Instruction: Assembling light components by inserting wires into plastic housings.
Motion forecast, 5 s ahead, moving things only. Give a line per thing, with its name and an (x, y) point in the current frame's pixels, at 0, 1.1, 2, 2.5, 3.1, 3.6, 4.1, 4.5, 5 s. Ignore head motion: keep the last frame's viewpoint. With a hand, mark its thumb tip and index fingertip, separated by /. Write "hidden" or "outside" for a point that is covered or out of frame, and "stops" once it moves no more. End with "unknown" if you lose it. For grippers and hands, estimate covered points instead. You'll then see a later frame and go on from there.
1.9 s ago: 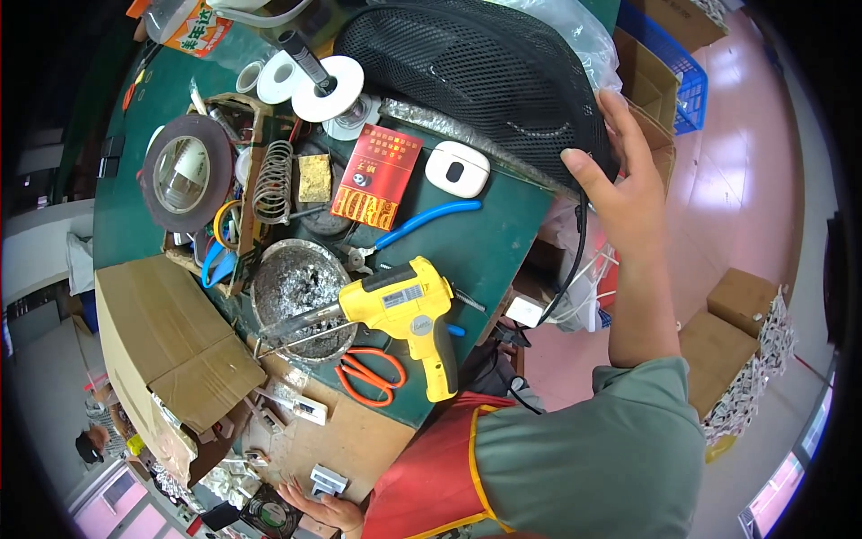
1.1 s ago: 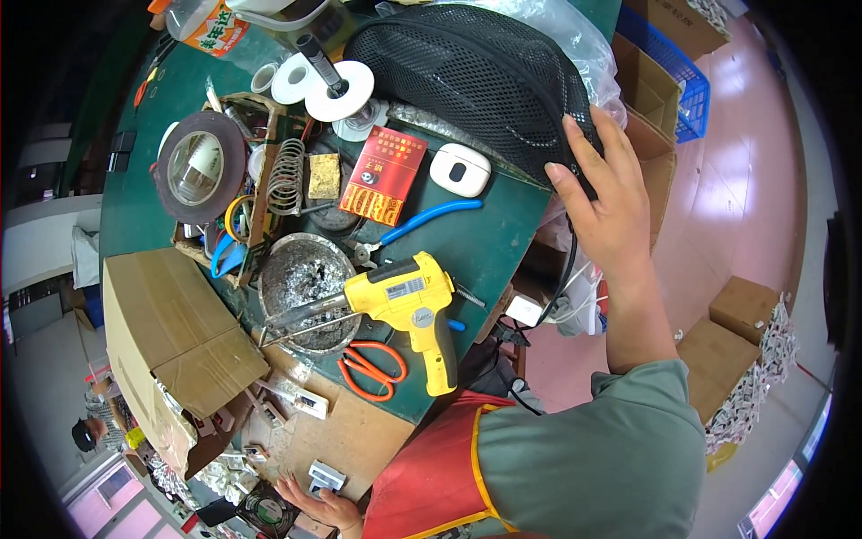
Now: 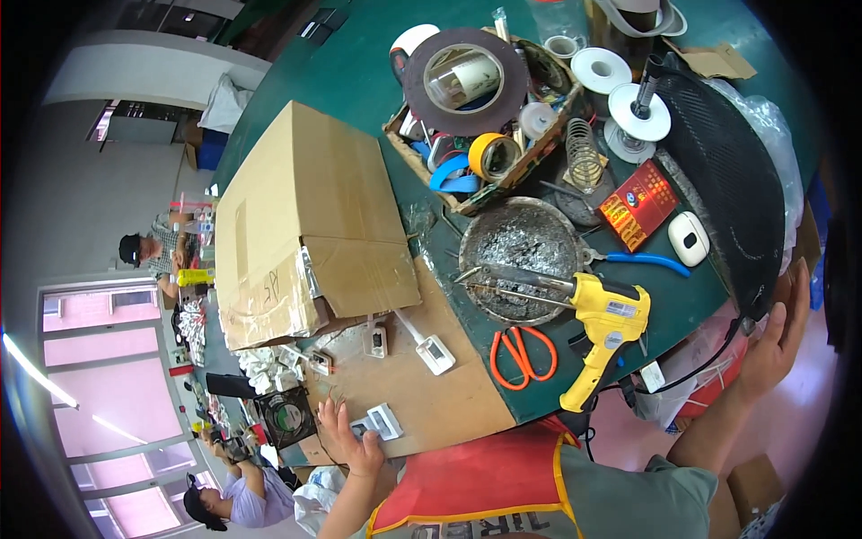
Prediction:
left hand: (372, 431)/(343, 405) (370, 434)/(342, 406) (369, 432)/(342, 404) (370, 431)/(342, 404) (366, 433)/(339, 409) (325, 398)/(320, 395) (346, 385)/(340, 381) (366, 371)/(354, 357) (361, 391)/(349, 377)
right hand: (785, 301)/(802, 267) (774, 282)/(797, 246) (743, 262)/(741, 239) (762, 265)/(769, 231) (689, 379)/(700, 339) (478, 438)/(468, 427) (448, 418)/(441, 405) (450, 414)/(444, 398) (449, 360)/(447, 324)

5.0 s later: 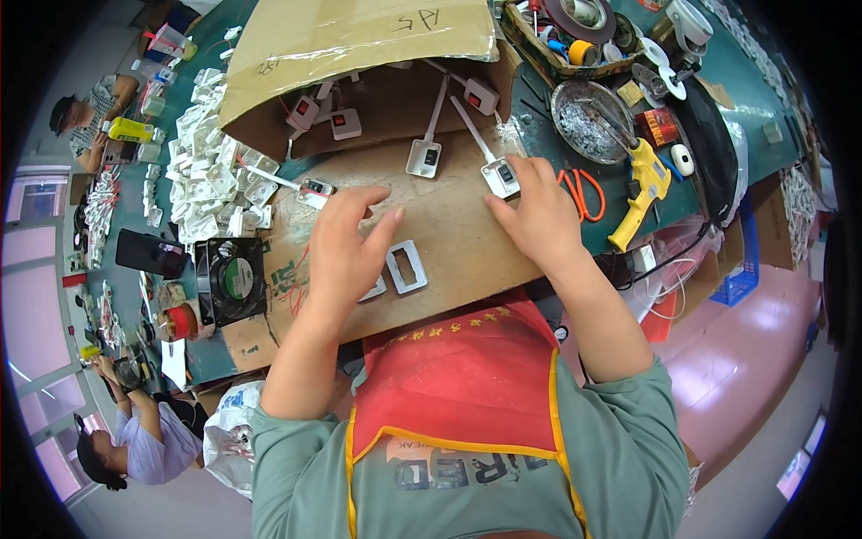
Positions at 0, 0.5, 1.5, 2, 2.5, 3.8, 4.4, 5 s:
white plastic switch housing with stem: (497, 171) (444, 207) (289, 331) (309, 321) (326, 323) (354, 269) (373, 271) (383, 270)
pair of red wires: hidden (310, 140) (202, 267) (230, 249) (252, 243) (420, 245) (427, 242) (394, 221)
left hand: (394, 216)/(382, 195) (378, 213)/(377, 193) (248, 303)/(252, 276) (269, 293)/(279, 264) (288, 290)/(302, 264) (365, 281)/(358, 257) (378, 282)/(376, 255) (395, 288)/(388, 260)
right hand: (499, 199)/(516, 157) (462, 240)/(470, 195) (331, 238)/(325, 227) (379, 141)/(380, 128) (308, 124)/(320, 103) (476, 247)/(463, 233) (481, 246)/(475, 234) (458, 261)/(451, 233)

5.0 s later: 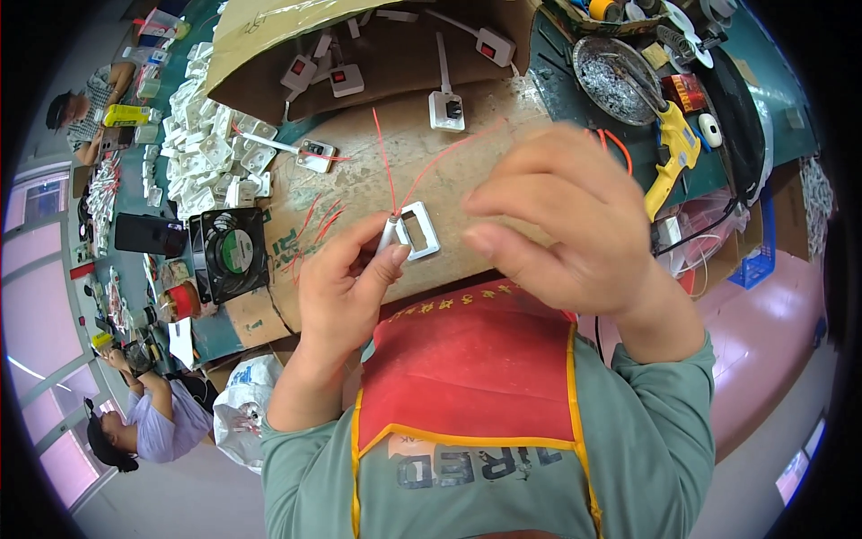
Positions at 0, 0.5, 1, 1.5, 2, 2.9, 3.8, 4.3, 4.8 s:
white plastic switch housing with stem: (391, 236) (411, 245) (399, 288) (375, 267) (360, 247) (320, 220) (280, 179) stops
pair of red wires: (401, 182) (467, 145) (417, 144) (342, 112) (258, 133) (359, 239) (317, 201) stops
left hand: (403, 255)/(395, 225) (425, 258)/(420, 224) (419, 232)/(416, 204) (356, 200)/(345, 178) (321, 209)/(289, 196) (245, 178)/(244, 172) (223, 164)/(197, 158) (288, 210)/(271, 190) (336, 218)/(325, 200)
right hand: (474, 224)/(466, 190) (420, 188)/(415, 184) (409, 162)/(406, 164) (406, 210)/(411, 193) (403, 266)/(415, 247) (397, 263)/(400, 249) (466, 195)/(467, 174) (478, 168)/(484, 142) (459, 85)/(478, 42)

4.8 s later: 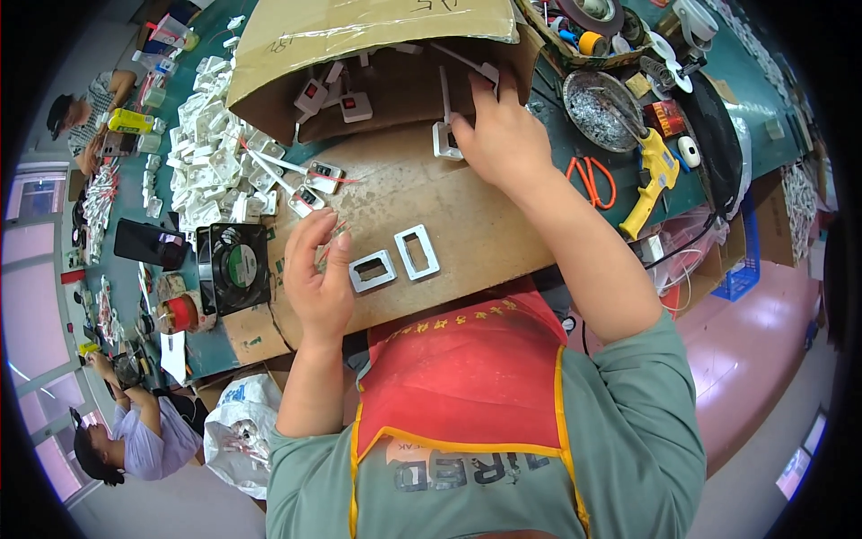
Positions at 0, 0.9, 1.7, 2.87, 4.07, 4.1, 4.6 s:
white plastic switch housing with stem: (488, 73) (464, 97) (352, 207) (362, 235) (380, 242) stops
pair of red wires: hidden hidden hidden (418, 127) (356, 166) stops
left hand: (343, 237)/(333, 220) (332, 251)/(324, 246) (337, 181)/(333, 158) (365, 190)/(378, 180) (373, 167)/(388, 174) (372, 166)/(386, 172) (384, 171)/(396, 178)
right hand: (459, 117)/(478, 77) (462, 113)/(460, 83) (385, 196)/(365, 179) (432, 145)/(435, 148) (432, 249)/(433, 260) (432, 249)/(434, 259) (435, 243)/(423, 236)

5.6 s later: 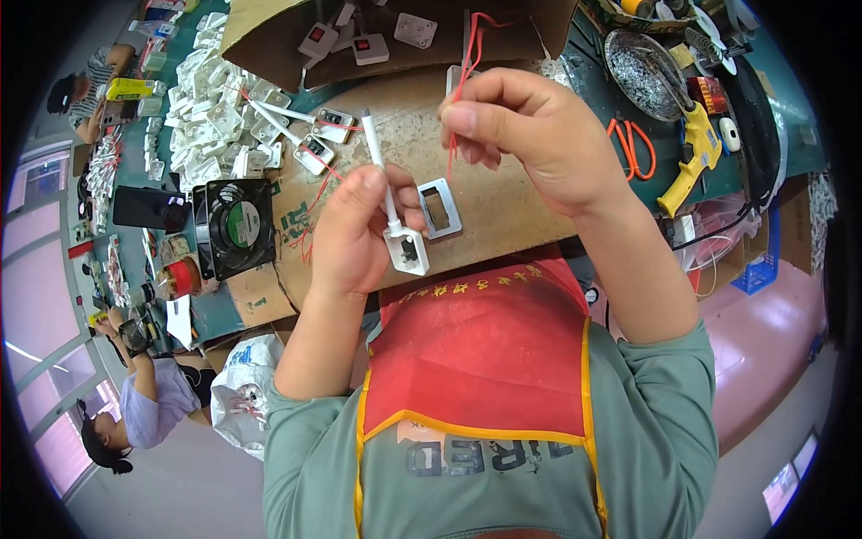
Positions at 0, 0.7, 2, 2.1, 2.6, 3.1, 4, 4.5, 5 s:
white plastic switch housing with stem: (400, 236) (410, 240) (419, 239) (419, 239) (416, 238) (414, 238) (415, 242) (413, 248) (415, 252)
pair of red wires: (465, 74) (456, 67) (465, 61) (466, 61) (447, 89) (445, 67) (449, 82) (438, 80) (426, 89)
left hand: (363, 171)/(400, 178) (403, 196)/(422, 198) (423, 206)/(435, 204) (423, 206)/(435, 205) (419, 201)/(431, 199) (419, 200)/(430, 198) (420, 200)/(432, 200) (420, 199)/(428, 201) (422, 202)/(429, 208)
right hand: (454, 114)/(447, 120) (444, 87)/(435, 91) (446, 93)/(440, 93) (441, 97)/(437, 97) (424, 129)/(422, 129) (427, 118)/(417, 125) (419, 117)/(415, 126) (416, 122)/(408, 129) (422, 117)/(425, 123)

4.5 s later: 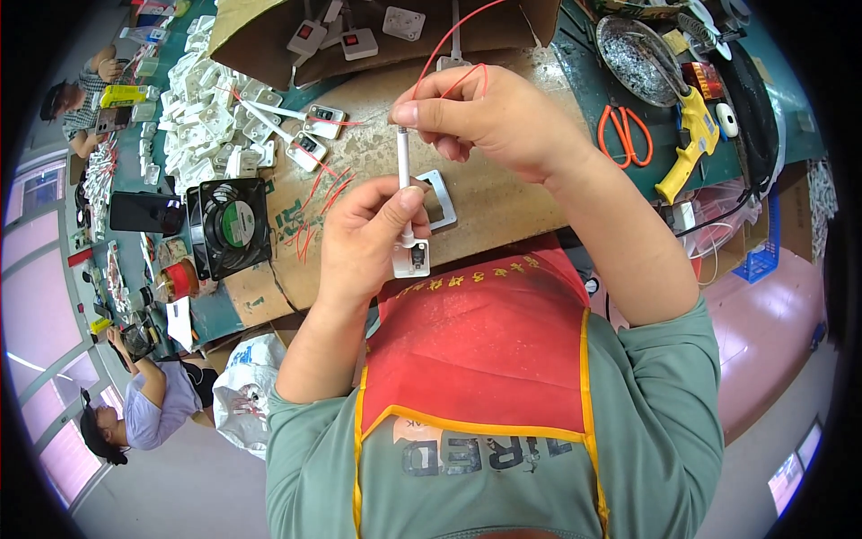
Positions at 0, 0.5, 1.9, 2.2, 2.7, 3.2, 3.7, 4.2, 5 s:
white plastic switch housing with stem: (408, 241) (410, 245) (384, 200) (384, 200) (373, 194) (350, 181) (307, 157) (289, 129) hidden
pair of red wires: (426, 70) (414, 80) (283, 101) (281, 101) (385, 199) (369, 194) (332, 173) hidden hidden
left hand: (412, 191)/(421, 193) (415, 194)/(422, 200) (355, 161)/(350, 166) (362, 158)/(352, 165) (338, 148)/(336, 158) (294, 140)/(302, 148) (254, 125)/(264, 126) (257, 98)/(217, 96) (328, 118)/(319, 106)
right hand: (404, 113)/(397, 121) (410, 108)/(414, 114) (411, 219)/(418, 206) (412, 216)/(425, 214) (412, 216)/(419, 212) (410, 215)/(415, 209) (409, 202)/(409, 177) (472, 97)/(480, 64) (414, 32)/(416, 11)

